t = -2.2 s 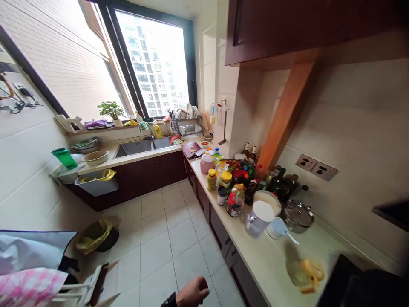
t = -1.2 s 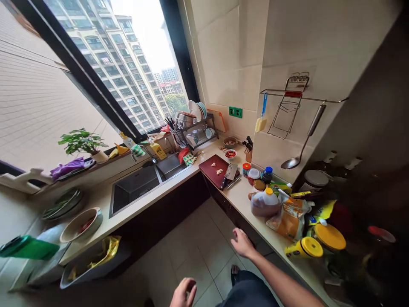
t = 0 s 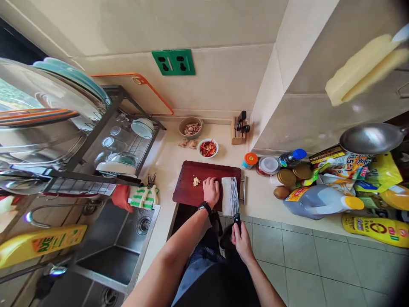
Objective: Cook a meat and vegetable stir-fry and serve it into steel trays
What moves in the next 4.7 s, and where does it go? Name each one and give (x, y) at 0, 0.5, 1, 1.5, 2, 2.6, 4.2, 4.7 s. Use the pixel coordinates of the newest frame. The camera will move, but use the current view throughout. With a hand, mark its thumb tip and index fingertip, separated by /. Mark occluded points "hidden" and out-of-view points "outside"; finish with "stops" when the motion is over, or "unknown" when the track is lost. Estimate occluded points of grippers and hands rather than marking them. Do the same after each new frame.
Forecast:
steel cleaver with black handle: (231, 200) (223, 199) (221, 178) (224, 171) (226, 165) (232, 190) hidden hidden
chopped garlic pieces: (213, 180) (213, 172) (213, 164) (210, 145) (211, 140) (208, 142) (208, 147) (208, 147)
left hand: (216, 182)/(217, 180) (220, 185)/(221, 189) (218, 163)/(217, 167) (210, 144)/(213, 143) (212, 139)/(213, 138) (211, 140)/(209, 141) (213, 189)/(217, 189) (214, 190)/(218, 190)
right hand: (233, 224)/(232, 228) (221, 223)/(219, 226) (215, 200)/(215, 203) unknown

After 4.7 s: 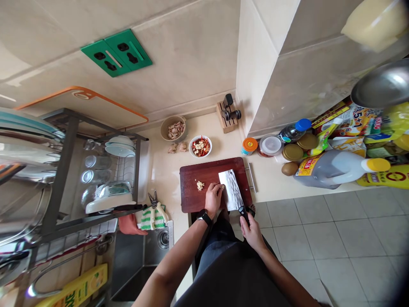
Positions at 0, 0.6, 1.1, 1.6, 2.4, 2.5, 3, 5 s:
steel cleaver with black handle: hidden (233, 190) (234, 190) (235, 188) (201, 143) (201, 141) (215, 157) hidden
left hand: (222, 187)/(225, 186) (223, 189)/(225, 189) (223, 190)/(224, 189) (224, 189)/(228, 186) (199, 146)/(205, 145) (198, 145)/(203, 146) (197, 146)/(200, 144) unknown

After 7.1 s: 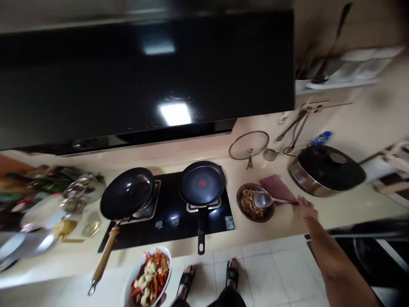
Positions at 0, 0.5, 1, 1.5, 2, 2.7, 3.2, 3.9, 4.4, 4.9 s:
small white bowl: hidden (153, 273) (84, 245) (66, 202) (78, 198) (91, 193) (73, 195) outside (11, 277) (14, 270)
chopped garlic pieces: hidden (155, 268) (107, 229) (92, 198) hidden hidden hidden hidden hidden hidden
long metal spatula: (276, 200) (239, 199) (194, 197) (103, 203) (108, 202) (113, 201) (122, 201) (118, 199) (108, 212) (106, 206)

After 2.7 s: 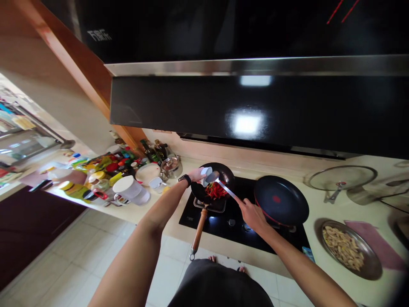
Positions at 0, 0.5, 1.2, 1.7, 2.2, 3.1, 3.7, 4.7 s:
small white bowl: (206, 176) (200, 173) (153, 230) (146, 216) (146, 211) stops
long metal spatula: (226, 188) (238, 193) (222, 188) (223, 197) (218, 190) (215, 194) (216, 196) (223, 193)
left hand: (207, 177)/(207, 172) (198, 173)/(198, 170) (154, 240)/(153, 235) (150, 225)/(149, 221) (151, 219)/(149, 216) (212, 232)/(207, 235) (212, 238)/(208, 238) (210, 241)/(205, 241)
right hand: (244, 207)/(235, 197) (254, 210)/(247, 202) (235, 200)/(230, 194) (241, 207)/(237, 202) (233, 202)/(230, 197) (231, 209)/(229, 202) (229, 206)/(227, 201) (239, 201)/(237, 199)

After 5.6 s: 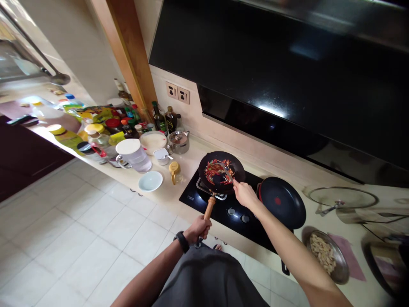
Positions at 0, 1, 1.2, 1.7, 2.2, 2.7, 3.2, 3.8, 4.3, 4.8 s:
long metal spatula: (230, 177) (234, 188) (234, 191) (237, 180) (233, 175) (235, 191) (231, 180) (231, 172) (234, 182) (235, 188)
right hand: (235, 188)/(232, 183) (246, 201)/(243, 198) (248, 204)/(246, 205) (246, 191)/(244, 188) (241, 186)/(239, 181) (249, 203)/(245, 203) (241, 192)/(238, 187) (241, 186)/(238, 180) (247, 191)/(243, 189) (248, 202)/(245, 201)

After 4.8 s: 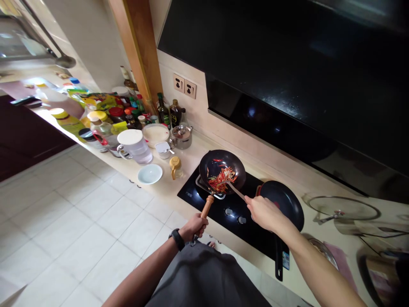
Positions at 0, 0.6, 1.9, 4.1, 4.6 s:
long metal spatula: (235, 189) (234, 187) (244, 192) (341, 281) hidden
left hand: (209, 223)/(205, 221) (208, 223)/(206, 221) (230, 225)/(232, 221) (252, 236)/(247, 238) (262, 260)/(259, 261)
right hand: (248, 204)/(244, 203) (245, 201)/(242, 198) (255, 217)/(250, 213) outside/(358, 299) unknown

